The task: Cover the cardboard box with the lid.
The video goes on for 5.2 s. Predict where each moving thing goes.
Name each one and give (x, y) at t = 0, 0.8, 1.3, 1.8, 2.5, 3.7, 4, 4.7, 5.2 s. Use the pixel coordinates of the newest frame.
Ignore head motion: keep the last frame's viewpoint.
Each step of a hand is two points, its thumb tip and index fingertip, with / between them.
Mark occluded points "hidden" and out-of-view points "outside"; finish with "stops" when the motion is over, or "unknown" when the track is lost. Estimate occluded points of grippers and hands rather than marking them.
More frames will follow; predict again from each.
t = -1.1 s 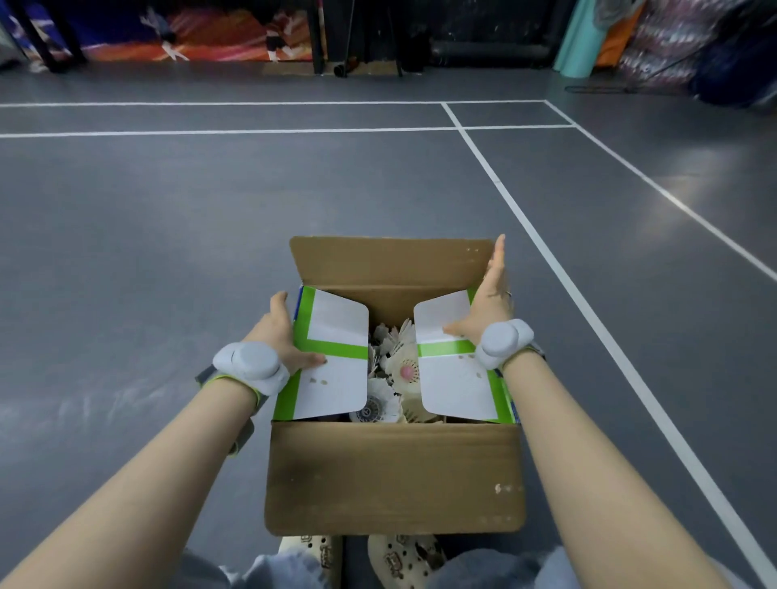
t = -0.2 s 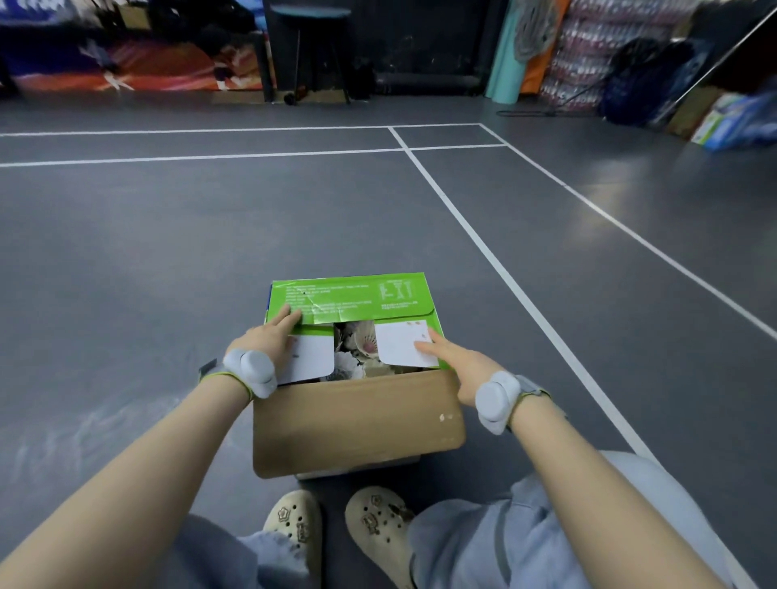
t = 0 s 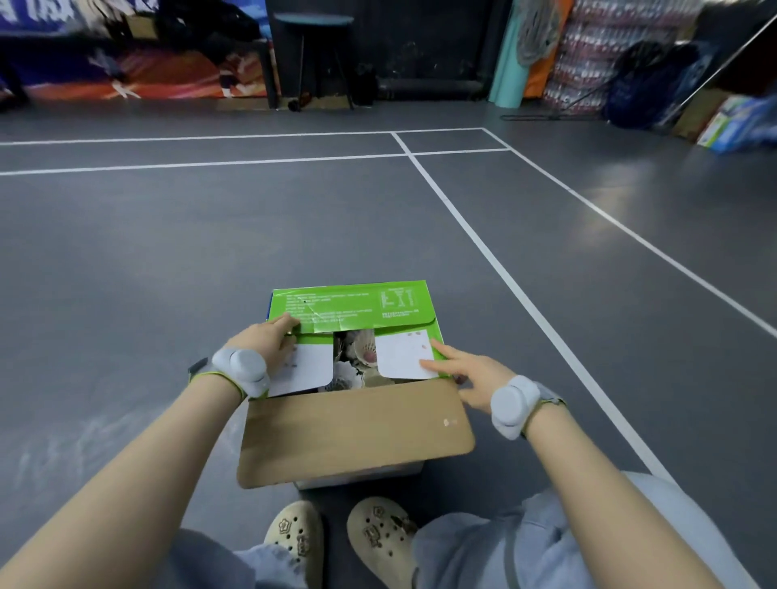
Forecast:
green and white cardboard box: (356, 367) (354, 359) (355, 356) (356, 358) (356, 353) (357, 350) (355, 355) (361, 334) (418, 276)
left hand: (289, 334)/(294, 318) (274, 296)/(286, 321) (295, 324)/(282, 313) (298, 320)/(266, 297) (323, 308)/(315, 286) (308, 301)/(287, 282) (307, 313)/(295, 292) (295, 297)/(276, 318) (370, 257)/(357, 270)
right hand: (456, 384)/(421, 359) (438, 353)/(442, 303) (402, 307)/(425, 284) (400, 311)/(417, 286) (375, 303)/(379, 281) (386, 299)/(394, 273) (381, 310)/(392, 283) (409, 286)/(437, 296) (468, 243)/(488, 245)

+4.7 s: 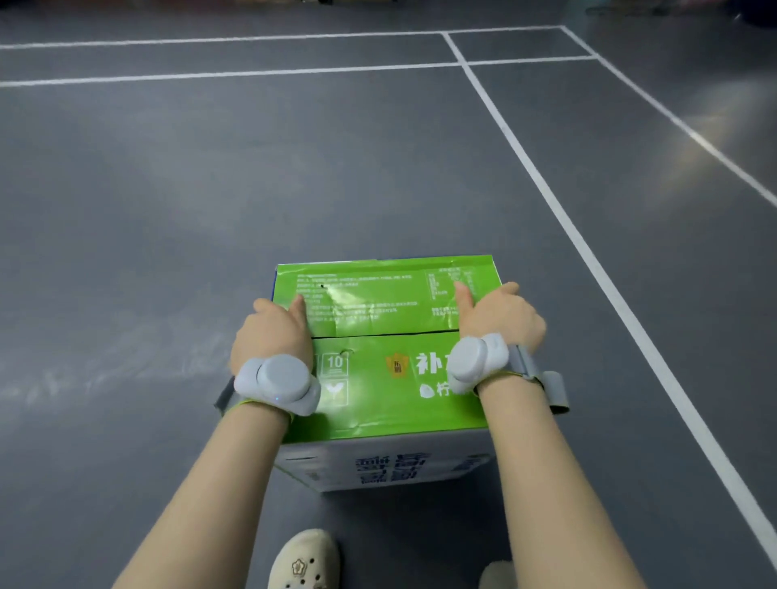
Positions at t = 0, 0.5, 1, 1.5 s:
green and white cardboard box: (388, 358) (477, 262) (487, 260) (500, 227)
left hand: (294, 293)/(269, 319) (408, 226)/(388, 243) (406, 235)/(374, 237) (424, 197)/(387, 186)
right hand: (465, 280)/(505, 294) (557, 208)/(587, 211) (548, 219)/(585, 224) (557, 195)/(571, 181)

